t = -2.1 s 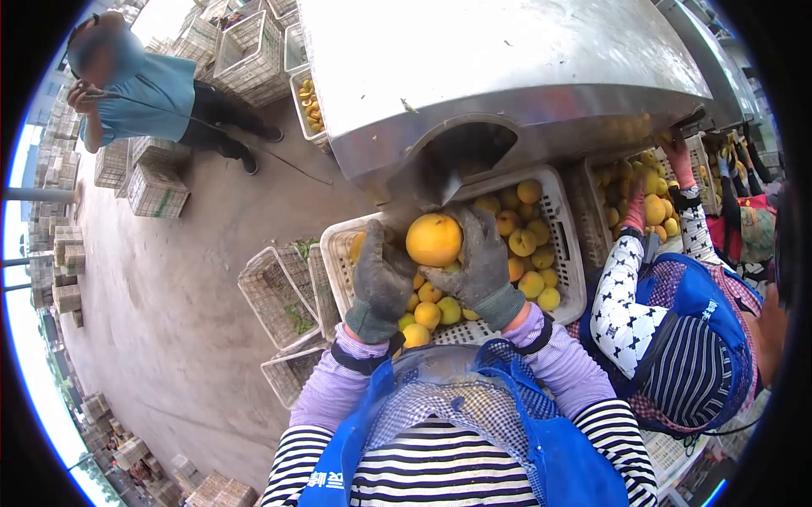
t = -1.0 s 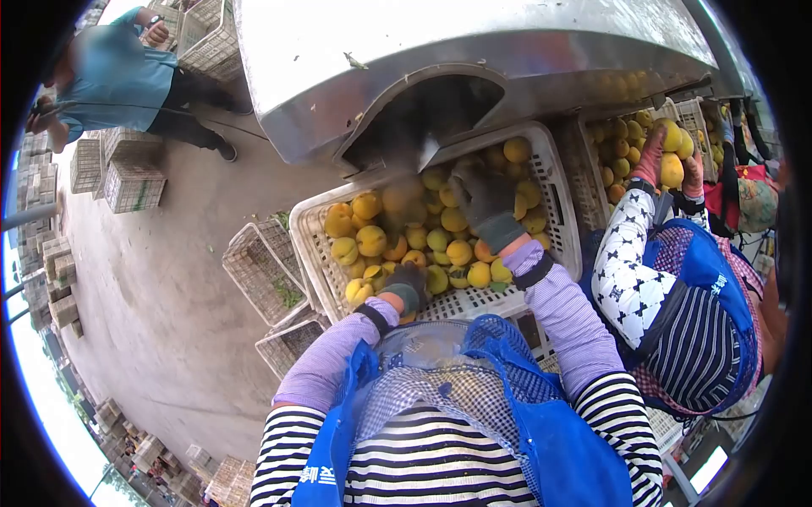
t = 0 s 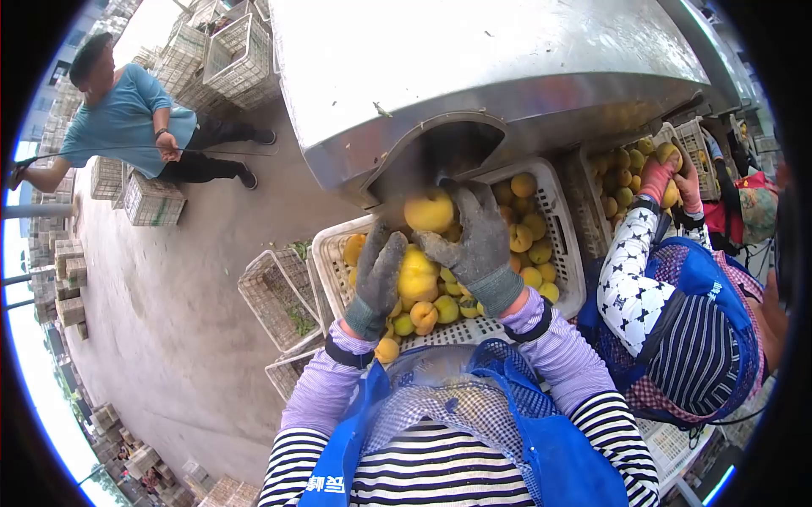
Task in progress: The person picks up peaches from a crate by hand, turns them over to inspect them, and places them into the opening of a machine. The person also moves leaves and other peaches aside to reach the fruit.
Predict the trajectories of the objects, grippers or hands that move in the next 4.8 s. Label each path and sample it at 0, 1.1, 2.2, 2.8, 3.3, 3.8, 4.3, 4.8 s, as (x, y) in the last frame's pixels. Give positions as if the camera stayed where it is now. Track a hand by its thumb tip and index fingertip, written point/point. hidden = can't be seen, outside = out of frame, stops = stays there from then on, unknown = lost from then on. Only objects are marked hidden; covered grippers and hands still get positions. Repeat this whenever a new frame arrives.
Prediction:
yellow peach: (416, 273) (424, 226) hidden hidden hidden hidden hidden hidden
golden yellow peach: hidden hidden (516, 239) (446, 248) (427, 180) hidden hidden hidden
large yellow peach: hidden hidden (427, 319) (419, 317) (412, 270) (407, 267) (428, 231) (424, 235)
left hand: (398, 240)/(406, 212) (398, 240)/(399, 209) (437, 299)/(439, 292) (427, 278)/(438, 254) (413, 243)/(417, 214) (406, 243)/(413, 214) (412, 231)/(409, 199) (401, 225)/(406, 209)
right hand: (418, 235)/(443, 185) (407, 254)/(436, 200) (505, 248)/(515, 219) (449, 282)/(461, 223) (410, 201)/(441, 156) (400, 175)/(425, 138) (423, 249)/(427, 218) (413, 269)/(441, 209)

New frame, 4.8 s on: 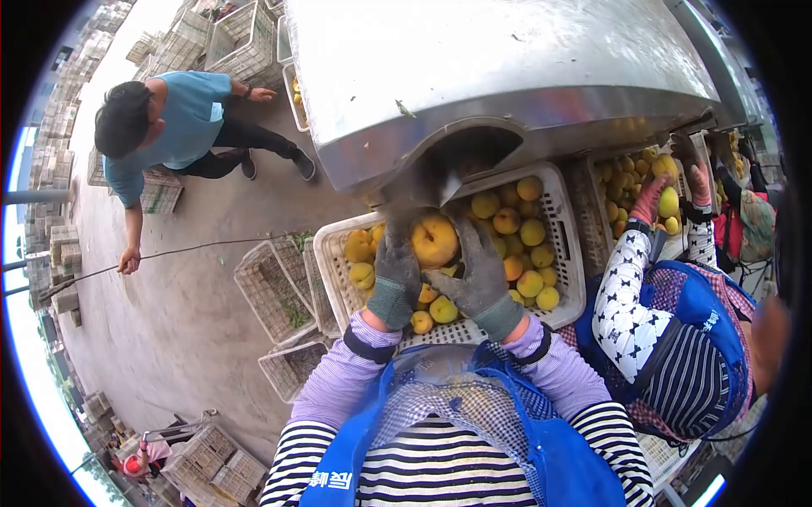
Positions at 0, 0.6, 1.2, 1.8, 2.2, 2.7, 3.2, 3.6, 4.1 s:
pale yellow peach: hidden hidden (500, 250) (457, 304) (460, 258) hidden hidden hidden hidden
yellow peach: hidden hidden hidden (432, 331) (432, 313) (406, 284) (424, 295) (434, 192) hidden
left hand: (410, 228)/(415, 211) (424, 252)/(418, 231) (469, 278)/(471, 256) (434, 308)/(446, 289) (425, 294)/(436, 268) (380, 279)/(402, 262) (400, 292)/(416, 270) (385, 258)/(390, 236) (400, 244)/(369, 230)
right hand: (422, 274)/(452, 215) (456, 190)/(472, 165) (494, 260)/(499, 239) (456, 320)/(467, 274) (446, 288)/(473, 230) (417, 195)/(450, 151) (423, 332)/(446, 266) (421, 219)/(452, 180) (496, 220)/(505, 209)

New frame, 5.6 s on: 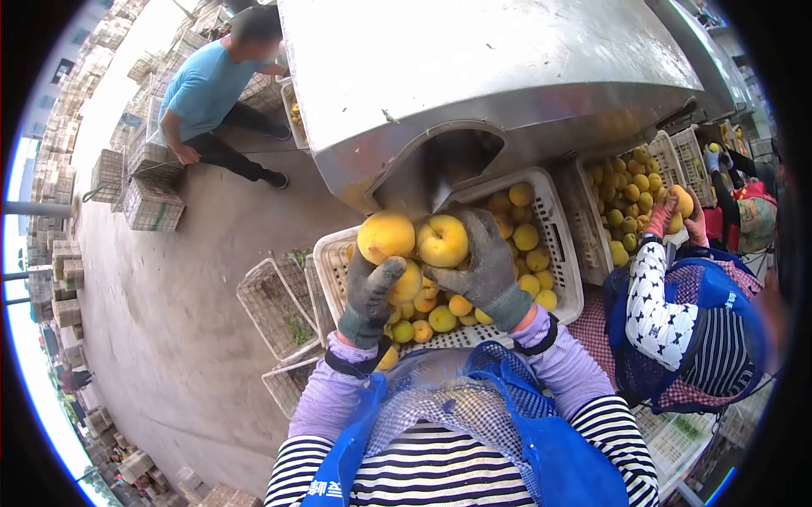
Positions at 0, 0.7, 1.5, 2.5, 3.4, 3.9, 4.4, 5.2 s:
yellow-orange peach: (386, 237) (370, 252) (412, 256) hidden hidden hidden hidden hidden
yellow peach: (403, 281) (381, 294) (400, 326) (419, 285) hidden hidden hidden hidden
golden yellow peach: hidden hidden hidden hidden hidden (422, 258) (422, 220) hidden
yellow peach with red blush: hidden hidden hidden hidden hidden (403, 300) (415, 289) (410, 249)
left hand: (401, 265)/(399, 228) (373, 276)/(367, 232) (363, 255)/(421, 260) (416, 283)/(412, 249) (432, 278)/(412, 256) (404, 272)/(406, 257) (399, 261)/(405, 235) (414, 258)/(408, 228)
right hand: (429, 266)/(457, 203) (406, 180)/(423, 153) (401, 282)/(421, 215) (408, 308)/(428, 242) (433, 205)/(448, 185) (426, 271)/(418, 241) (411, 246)/(437, 200) (411, 276)/(435, 209)

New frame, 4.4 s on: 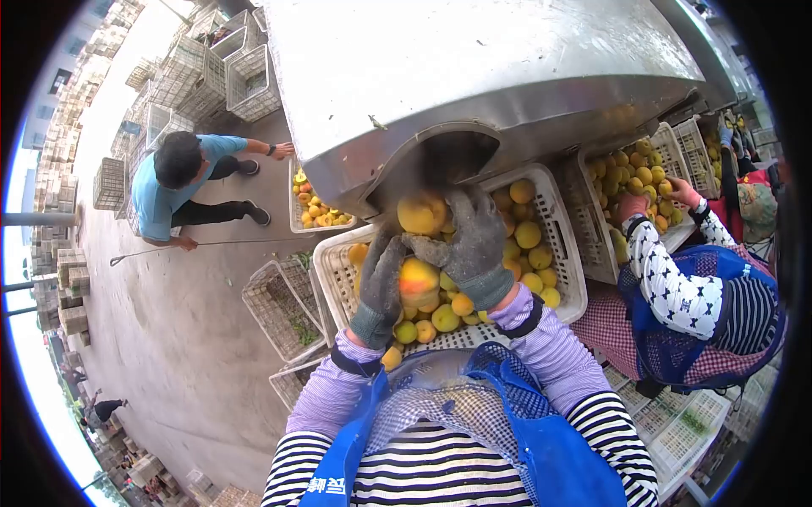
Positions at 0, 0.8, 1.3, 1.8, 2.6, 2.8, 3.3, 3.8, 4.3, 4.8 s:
yellow peach with red blush: (417, 280) (411, 240) (413, 256) (421, 191) hidden hidden hidden hidden hidden hidden
yellow peach: hidden hidden hidden hidden hidden hidden (478, 241) (465, 260) (445, 203) hidden
orange peach: hidden hidden hidden hidden hidden hidden hidden (429, 272) (393, 231) (391, 247)
yellow-green peach with leaf: hidden hidden hidden hidden hidden hidden hidden (436, 309) (414, 274) (395, 297)
left hand: (400, 252)/(406, 227) (415, 249)/(408, 220) (378, 245)/(412, 229) (363, 237)/(398, 234) (448, 256)/(437, 233) (445, 262)/(437, 235) (439, 269)/(433, 237) (421, 280)/(429, 253) (391, 245)/(404, 221) (382, 264)/(384, 223)
right hand: (412, 238)/(436, 191) (413, 266)/(435, 201) (418, 295)/(438, 223) (409, 208)/(436, 166) (487, 235)/(486, 216) (479, 228)/(479, 212) (483, 246)/(476, 226) (453, 283)/(473, 229) (429, 230)/(460, 181) (405, 182)/(424, 151)

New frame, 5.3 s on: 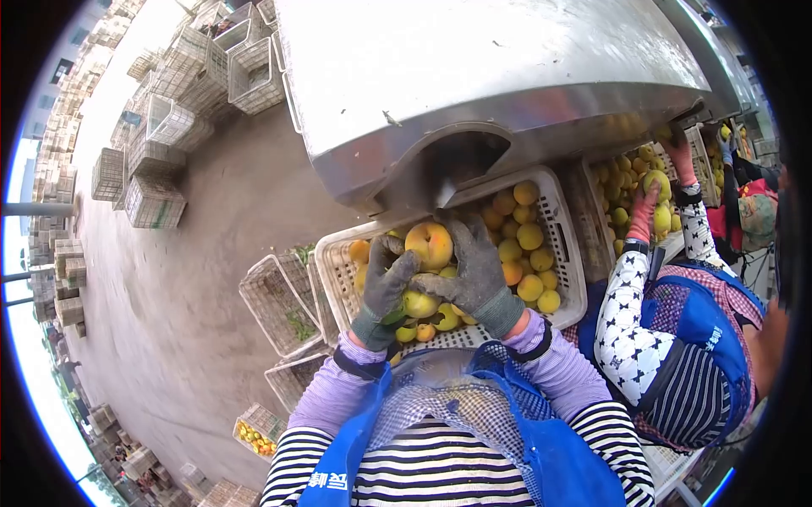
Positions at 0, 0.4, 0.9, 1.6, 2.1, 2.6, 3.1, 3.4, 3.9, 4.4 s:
orange peach: (429, 245) (423, 201) hidden hidden hidden hidden hidden hidden hidden hidden
yellow-green peach with leaf: (421, 300) (404, 292) (389, 285) (417, 261) (410, 180) hidden hidden hidden hidden hidden
greenish peach: hidden hidden hidden hidden hidden hidden (449, 277) (449, 278) (437, 281) (421, 208)
blemished orange peach: hidden hidden hidden hidden hidden hidden (414, 296) (416, 305) (417, 321) (405, 296)
left hand: (407, 258)/(413, 248) (401, 268)/(398, 230) (413, 295)/(377, 237) (398, 268)/(407, 248) (381, 259)/(380, 246) (418, 268)/(416, 256) (412, 290)/(423, 273) (408, 291)/(431, 264) (419, 297)/(425, 268) (391, 265)/(397, 237)
right hand: (415, 280)/(438, 216) (410, 220)/(434, 182) (398, 214)/(418, 173) (409, 297)/(435, 237) (402, 192)/(423, 156) (440, 292)/(438, 275) (451, 285)/(439, 257) (438, 305)/(451, 245) (446, 299)/(462, 254) (413, 223)/(436, 194)

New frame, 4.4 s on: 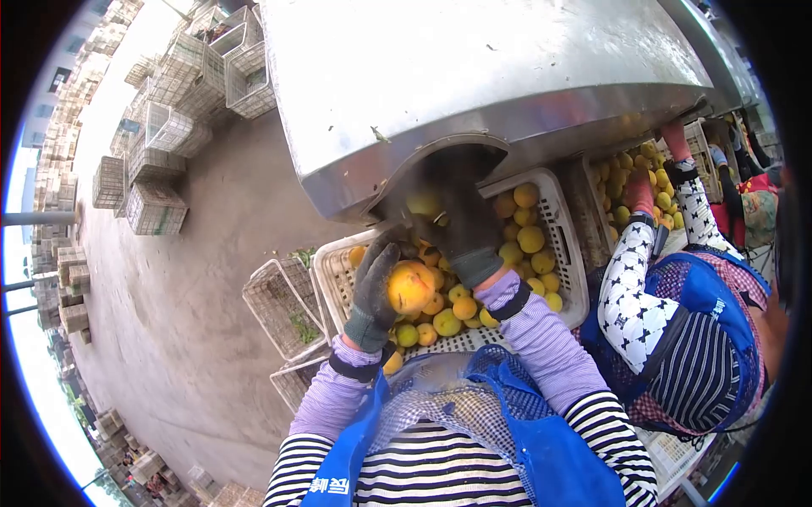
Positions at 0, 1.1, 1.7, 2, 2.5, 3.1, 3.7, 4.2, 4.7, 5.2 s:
blemished orange peach: (411, 286) (430, 252) (420, 159) hidden hidden hidden hidden hidden hidden hidden
golden yellow peach: hidden hidden hidden (462, 302) (462, 290) (481, 271) (442, 237) hidden hidden hidden
red-orange peach: hidden hidden hidden hidden hidden (442, 279) (396, 254) (391, 266) (429, 250) hidden
yellow peach: hidden hidden hidden hidden hidden (441, 312) (406, 296) (385, 295) (386, 287) (386, 277)
left hand: (397, 255)/(402, 229) (410, 250)/(417, 226) (413, 265)/(402, 246) (440, 310)/(442, 296) (444, 298)/(429, 294) (443, 294)/(441, 266) (400, 273)/(401, 241) (415, 287)/(371, 245) (428, 271)/(397, 236) (375, 253)/(365, 230)
right hand: (417, 215)/(439, 186) (427, 284)/(449, 213) (408, 181)/(434, 140) (461, 295)/(457, 277) (469, 309)/(456, 282) (475, 291)/(480, 250) (429, 259)/(454, 211) (402, 272)/(427, 207) (406, 278)/(443, 221) (397, 202)/(420, 165)

